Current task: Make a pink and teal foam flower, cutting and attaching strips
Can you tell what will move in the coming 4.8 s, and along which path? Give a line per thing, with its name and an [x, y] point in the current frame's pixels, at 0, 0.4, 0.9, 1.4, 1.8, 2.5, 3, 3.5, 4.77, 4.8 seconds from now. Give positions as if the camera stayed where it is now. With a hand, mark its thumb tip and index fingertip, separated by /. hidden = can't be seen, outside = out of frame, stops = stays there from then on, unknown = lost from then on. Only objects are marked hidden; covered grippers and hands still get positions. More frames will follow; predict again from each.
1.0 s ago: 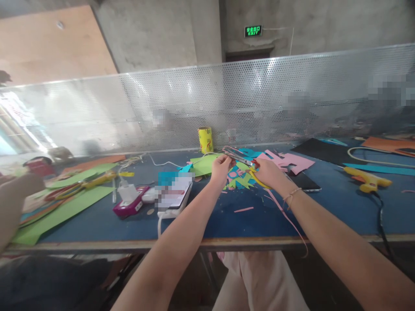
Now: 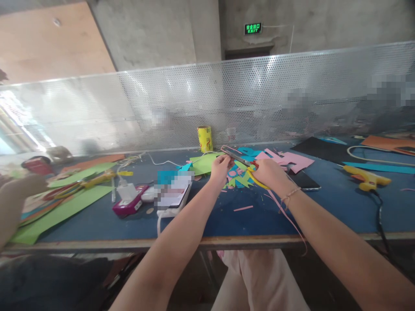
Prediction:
right hand: [250, 169]/[256, 172] [251, 168]/[257, 171] [242, 172]/[249, 174] [241, 172]/[247, 177] [246, 171]/[251, 168] [245, 171]/[251, 167] [246, 169]/[253, 169] [246, 171]/[253, 173] [239, 169]/[247, 182] [239, 169]/[247, 181]

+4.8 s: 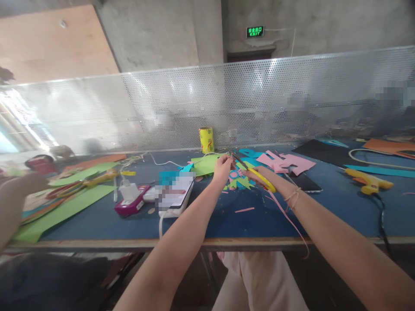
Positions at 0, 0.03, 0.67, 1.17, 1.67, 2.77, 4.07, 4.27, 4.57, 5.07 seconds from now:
left hand: [234, 158]/[233, 161] [234, 157]/[233, 161] [232, 158]/[232, 159] [233, 159]/[234, 160] [232, 158]/[234, 159] [226, 155]/[227, 156] [227, 156]/[228, 157] [227, 157]/[228, 158] [227, 157]/[228, 157] [222, 156]/[223, 157]

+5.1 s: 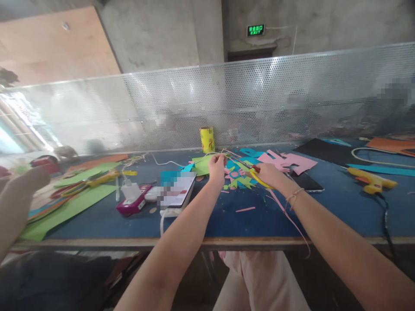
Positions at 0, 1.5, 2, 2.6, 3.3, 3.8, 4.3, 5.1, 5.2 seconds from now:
yellow-handled scissors: [252, 170] [256, 165] [262, 157] [268, 152] [255, 163] [250, 168] stops
short thin pink foam strip: [226, 152] [242, 163] [245, 167] [244, 167] [228, 149] [227, 151] [228, 152] [231, 152] [232, 152]
left hand: [223, 156]/[224, 157] [245, 164]/[242, 167] [248, 170]/[247, 173] [248, 171]/[247, 172] [230, 156]/[230, 156] [230, 155]/[229, 156] [232, 157]/[231, 157] [235, 156]/[233, 158] [236, 156]/[234, 158]
right hand: [247, 173]/[257, 177] [251, 172]/[250, 172] [251, 164]/[252, 164] [256, 155]/[261, 159] [245, 164]/[252, 171] [240, 170]/[247, 178] [241, 174]/[246, 176] stops

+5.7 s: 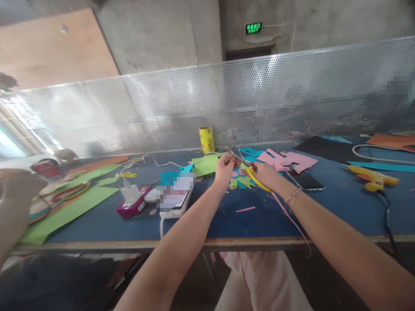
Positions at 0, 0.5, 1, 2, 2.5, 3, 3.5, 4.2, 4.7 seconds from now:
left hand: [236, 158]/[234, 159] [237, 159]/[235, 161] [238, 161]/[236, 161] [230, 155]/[231, 155] [229, 156]/[228, 155] [230, 157]/[227, 155] [230, 158]/[218, 159] [231, 160]/[220, 160] [235, 162]/[227, 159]

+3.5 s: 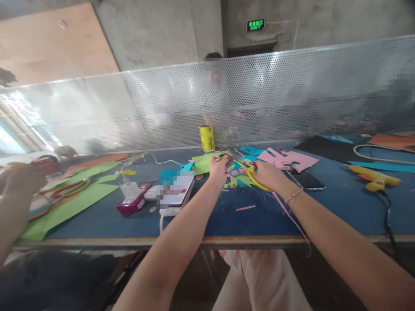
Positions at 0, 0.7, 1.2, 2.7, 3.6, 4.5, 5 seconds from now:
left hand: [230, 157]/[218, 158] [231, 159]/[221, 158] [235, 160]/[227, 158] [236, 157]/[233, 157] [234, 156]/[233, 157] stops
right hand: [244, 172]/[253, 171] [244, 173]/[253, 173] [243, 173]/[253, 177] [243, 171]/[251, 181] [243, 173]/[252, 181] [241, 170]/[253, 182] [244, 163]/[252, 174]

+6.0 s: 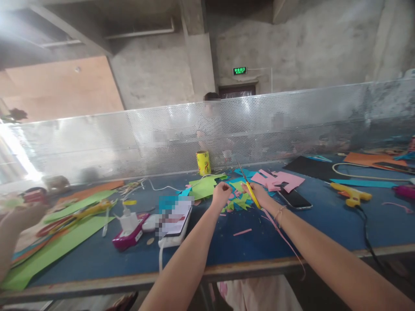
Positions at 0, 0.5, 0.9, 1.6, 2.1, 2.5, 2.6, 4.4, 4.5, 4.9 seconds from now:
yellow-handled scissors: [250, 187] [253, 188] [252, 186] [255, 187] [255, 192] [258, 199] [258, 200] [261, 203] stops
left hand: [232, 190]/[231, 190] [240, 206]/[235, 197] [236, 204]/[237, 201] [225, 195]/[229, 190] [229, 198]/[230, 198] [230, 202]/[230, 203] [231, 200]/[230, 202] unknown
right hand: [241, 186]/[245, 194] [242, 185]/[245, 194] [243, 183]/[246, 194] [244, 187]/[250, 193] [248, 192]/[253, 194] [258, 198]/[261, 199] [258, 199]/[263, 200] [247, 194]/[246, 194] [247, 194]/[247, 194] [244, 192]/[245, 194]

